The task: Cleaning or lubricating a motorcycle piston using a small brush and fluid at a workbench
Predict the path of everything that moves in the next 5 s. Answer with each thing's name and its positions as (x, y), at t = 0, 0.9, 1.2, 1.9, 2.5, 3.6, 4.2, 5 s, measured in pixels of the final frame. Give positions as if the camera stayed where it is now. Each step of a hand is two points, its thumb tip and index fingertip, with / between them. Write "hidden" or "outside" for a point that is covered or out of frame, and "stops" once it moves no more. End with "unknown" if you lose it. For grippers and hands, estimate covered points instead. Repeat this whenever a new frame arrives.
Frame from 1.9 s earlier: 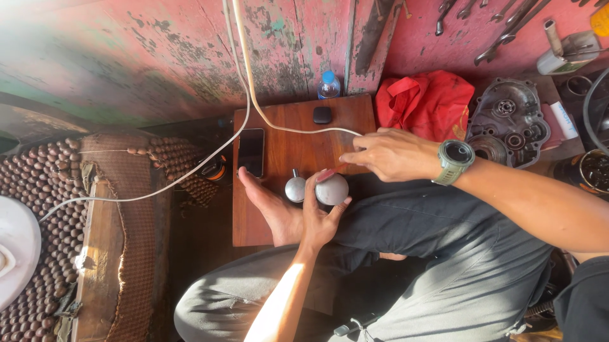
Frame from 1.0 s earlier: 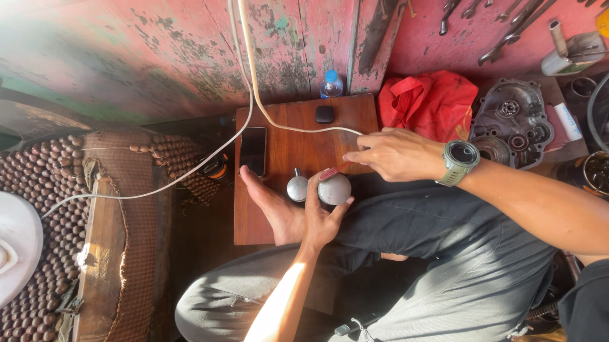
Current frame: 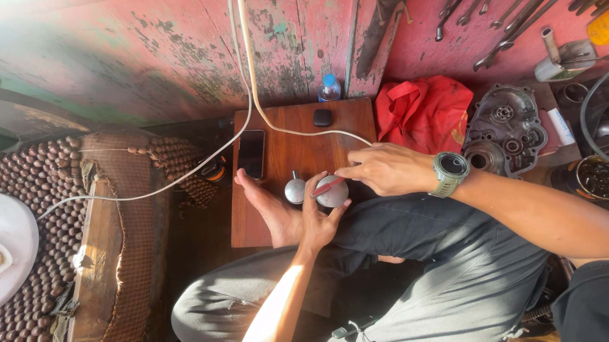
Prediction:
red toothbrush: (338, 181) (338, 178) (338, 178) (340, 168) (336, 180) stops
right hand: (355, 177)/(340, 178) (358, 175)/(341, 175) (358, 175)/(341, 174) (361, 166)/(345, 163) (356, 176)/(339, 175) stops

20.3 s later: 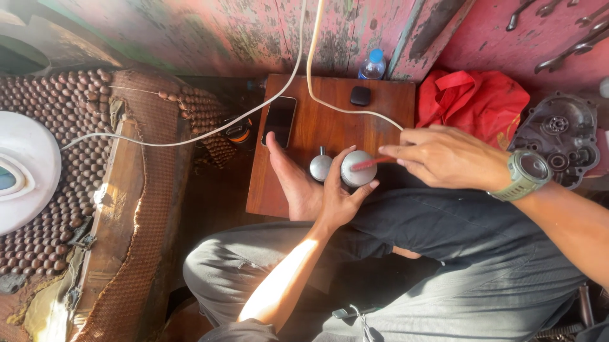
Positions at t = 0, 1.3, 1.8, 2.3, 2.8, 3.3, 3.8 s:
silver motorcycle piston: (359, 168) (400, 163) (405, 157) (417, 161) stops
red toothbrush: (379, 161) (445, 144) (439, 148) (452, 144) (448, 142) (449, 149) (458, 142)
left hand: (381, 184)/(354, 148) (382, 155)/(419, 147) (385, 159)/(393, 127) (391, 156)/(404, 127) (399, 163)/(404, 131) stops
right hand: (401, 164)/(382, 155) (475, 142)/(452, 130) (456, 149)/(445, 139) (470, 134)/(457, 127) (472, 133)/(459, 126) (470, 140)/(449, 131) (477, 128)/(457, 123)

